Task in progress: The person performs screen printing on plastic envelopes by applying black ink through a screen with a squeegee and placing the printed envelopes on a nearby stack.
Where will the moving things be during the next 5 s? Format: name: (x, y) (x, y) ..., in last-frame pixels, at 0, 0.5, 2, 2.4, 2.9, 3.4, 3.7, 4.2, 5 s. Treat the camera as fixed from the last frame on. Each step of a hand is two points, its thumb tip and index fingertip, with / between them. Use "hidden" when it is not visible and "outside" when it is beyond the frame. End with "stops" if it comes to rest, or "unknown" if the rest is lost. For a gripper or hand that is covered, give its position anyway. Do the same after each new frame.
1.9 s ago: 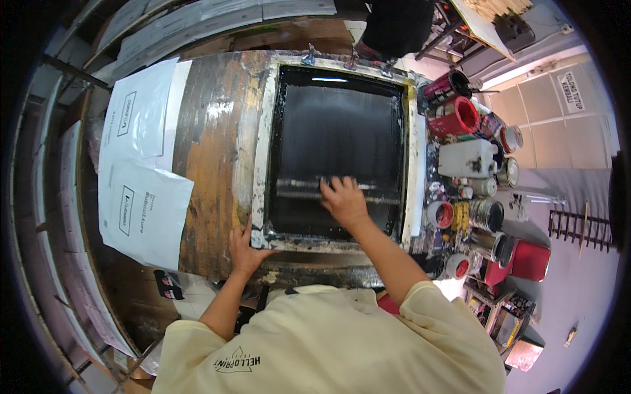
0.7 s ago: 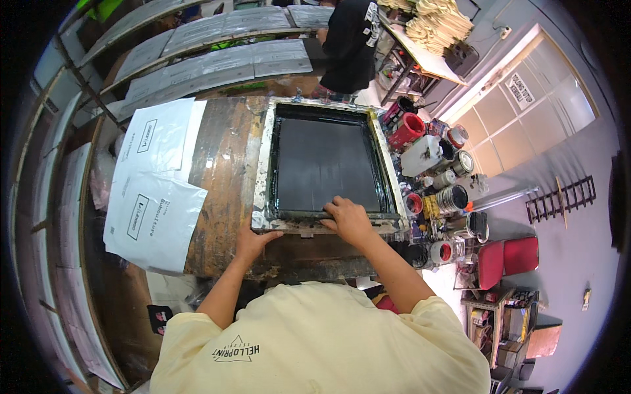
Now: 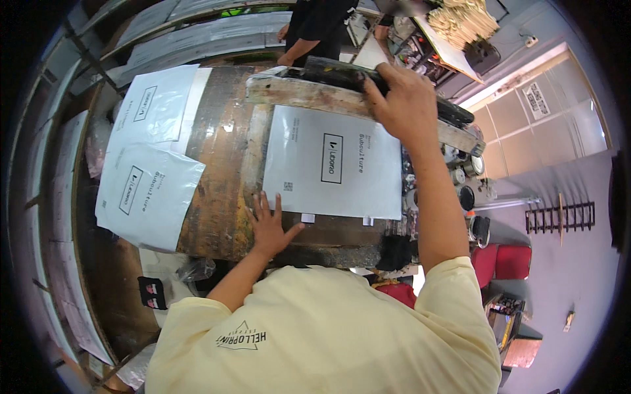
long black squeegee: (392, 87) (392, 76) (390, 82) (390, 82) (389, 85) (389, 87) (393, 93) (393, 98) (392, 69)
white printed plastic envelope: (333, 163) (327, 159) (243, 158) (239, 159) (227, 160) (178, 179) (151, 192) (141, 193) (141, 193)
left hand: (301, 225)/(275, 193) (305, 212)/(286, 193) (177, 162)/(171, 148) (176, 159)/(170, 143) (163, 154)/(157, 139) (119, 186)/(111, 175) (96, 216)/(88, 209) (115, 175)/(106, 173) (199, 105)/(197, 103)
right hand: (363, 82)/(380, 78) (372, 69)/(390, 68) (376, 78)/(390, 73) (375, 78)/(388, 70) (378, 81)/(388, 67) (386, 87)/(391, 74) (393, 89)/(402, 77) (391, 97)/(404, 87) (389, 72)/(397, 60)

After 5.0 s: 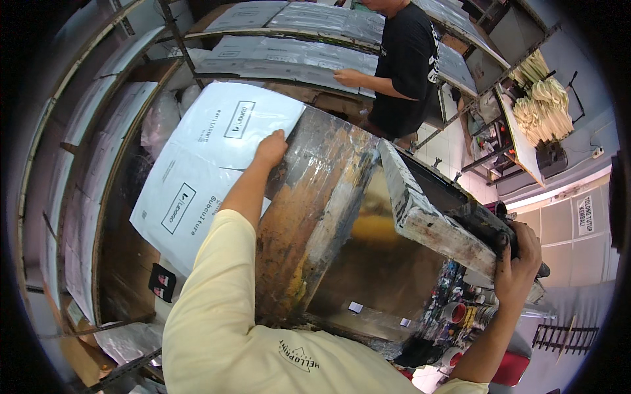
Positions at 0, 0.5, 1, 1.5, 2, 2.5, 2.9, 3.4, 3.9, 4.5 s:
wooden screen printing frame: (449, 217) (464, 230) (476, 240) (472, 248) (464, 245) (467, 248) (466, 251) (468, 243) (467, 244) (480, 254)
white printed plastic envelope: (237, 123) (300, 151) (365, 225) (350, 284) (321, 267) (302, 248) (300, 247) (302, 242) (311, 239) (377, 258)
left hand: (281, 142)/(279, 139) (345, 204)/(343, 194) (354, 286)/(365, 278) (296, 327)/(310, 324) (249, 290)/(249, 285) (221, 239)/(216, 233) (309, 204)/(299, 182) (317, 178)/(313, 159) (333, 171)/(332, 157) (418, 207)/(420, 193)
right hand: (502, 242)/(512, 224) (500, 234)/(511, 224) (494, 226)/(504, 220) (485, 231)/(497, 218) (484, 234)/(497, 218) (482, 237)/(496, 223) (484, 238)/(496, 232) (491, 232)/(504, 223) (491, 232)/(503, 222) (488, 233)/(499, 225)

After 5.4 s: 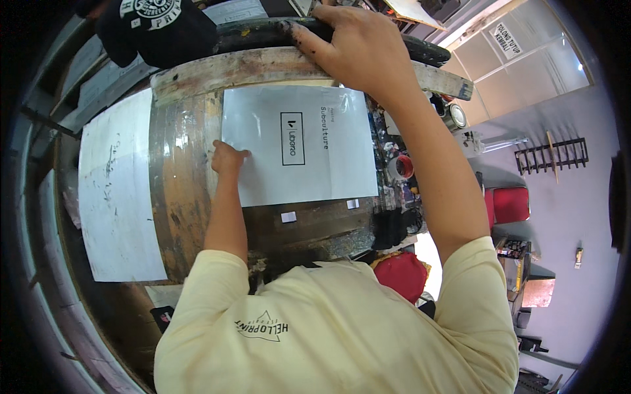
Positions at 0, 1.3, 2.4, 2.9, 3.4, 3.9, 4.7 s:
wooden screen printing frame: (306, 65) (303, 60) (301, 60) (310, 61) (301, 105) (298, 137) (295, 139)
long black squeegee: (333, 37) (343, 37) (365, 46) (336, 44) (342, 116) (319, 192) (319, 179)
white printed plastic envelope: (301, 143) (304, 149) (306, 151) (299, 153) (310, 180) hidden hidden
left hand: (249, 155)/(220, 146) (253, 158)/(245, 149) (348, 223)/(342, 189) (354, 220)/(345, 184) (227, 172)/(185, 138) (255, 230)/(231, 207) (255, 233)/(230, 211)
right hand: (307, 35)/(331, 34) (299, 33)/(326, 29) (297, 34)/(325, 30) (298, 49)/(319, 30) (293, 128)/(314, 103) (308, 198)/(302, 188) (306, 185)/(294, 172)

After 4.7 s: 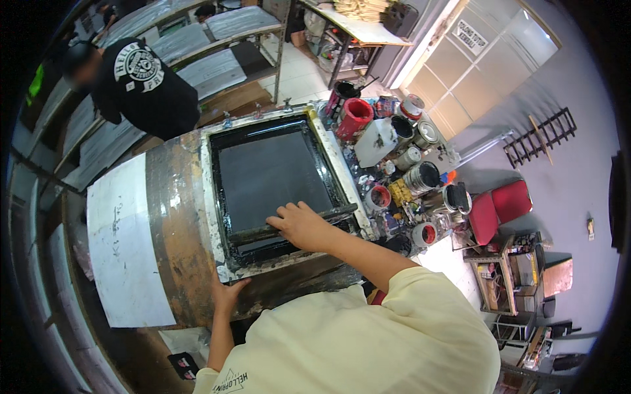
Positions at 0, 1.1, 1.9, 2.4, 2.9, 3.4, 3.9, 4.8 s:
long black squeegee: (294, 225) (261, 118) stops
small black squeegee: (457, 197) (457, 197) (457, 197) (457, 193) (456, 198) (393, 155) (236, 137) (230, 138)
left hand: (248, 279)/(224, 261) (247, 293)/(220, 275) (234, 301)/(204, 280) (227, 288)/(201, 267) (236, 285)/(216, 270) (250, 278)/(223, 257) (253, 286)/(223, 266) (253, 287)/(221, 263)
right hand: (283, 232)/(270, 222) (251, 127)/(244, 120) (241, 120)/(237, 112) (452, 196)/(461, 188) (457, 194)/(465, 192) (402, 160)/(400, 152) (249, 142)/(241, 133) (238, 140)/(232, 136)

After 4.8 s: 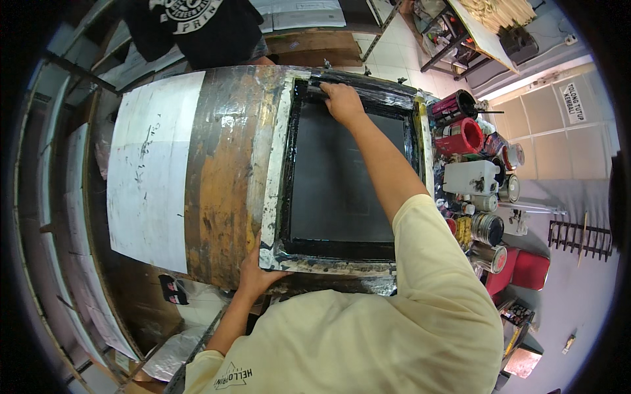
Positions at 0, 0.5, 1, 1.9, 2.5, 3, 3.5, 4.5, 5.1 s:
small black squeegee: (317, 91) (318, 93) (350, 104) (311, 239) (310, 145) (316, 102) (310, 237) (306, 169) (311, 138)
left hand: (289, 272)/(261, 233) (291, 272)/(262, 231) (291, 271)/(261, 227) (296, 264)/(267, 220) (294, 271)/(266, 225) (292, 270)/(265, 227) (295, 260)/(267, 220) (293, 264)/(268, 226) (292, 265)/(265, 226)
right hand: (328, 98)/(322, 91) (327, 99)/(318, 92) (351, 107)/(353, 93) (321, 251)/(312, 236) (320, 152)/(312, 144) (325, 109)/(317, 94) (319, 249)/(310, 230) (312, 174)/(305, 161) (317, 147)/(310, 132)

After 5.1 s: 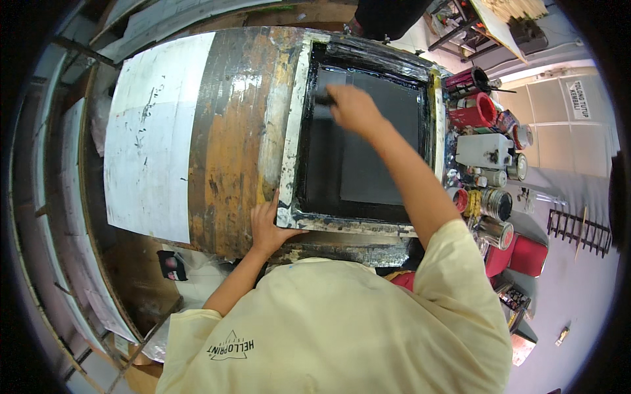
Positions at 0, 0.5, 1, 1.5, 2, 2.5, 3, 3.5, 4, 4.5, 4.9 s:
wooden screen printing frame: (365, 138) (375, 147) (404, 147) (414, 115) (422, 109) (417, 118) (425, 116) (406, 111) (403, 115) (364, 140) (364, 140)
small black squeegee: (329, 98) (346, 211) (386, 145) (410, 101) (418, 96) (410, 104) (414, 96) (422, 105) (410, 134) (354, 106) (328, 56)
white printed plastic envelope: hidden hidden (358, 219) (367, 165) (367, 175) (367, 163) (362, 151) (273, 137) (210, 144) stops
left hand: (304, 231)/(278, 188) (310, 227)/(285, 183) (287, 188)/(283, 175) (294, 194)/(292, 190) (313, 184)/(308, 179) (310, 180)/(300, 179) (272, 157)/(273, 158) (175, 138)/(179, 136) (245, 171)/(228, 110) (304, 233)/(276, 184) (306, 241)/(275, 188)
right hand: (335, 106)/(329, 91) (343, 223)/(345, 202) (366, 153)/(396, 133) (399, 105)/(425, 87) (401, 97)/(428, 82) (393, 103)/(424, 90) (392, 99)/(425, 88) (402, 103)/(432, 88) (389, 143)/(424, 101) (362, 122)/(355, 103) (333, 65)/(329, 62)

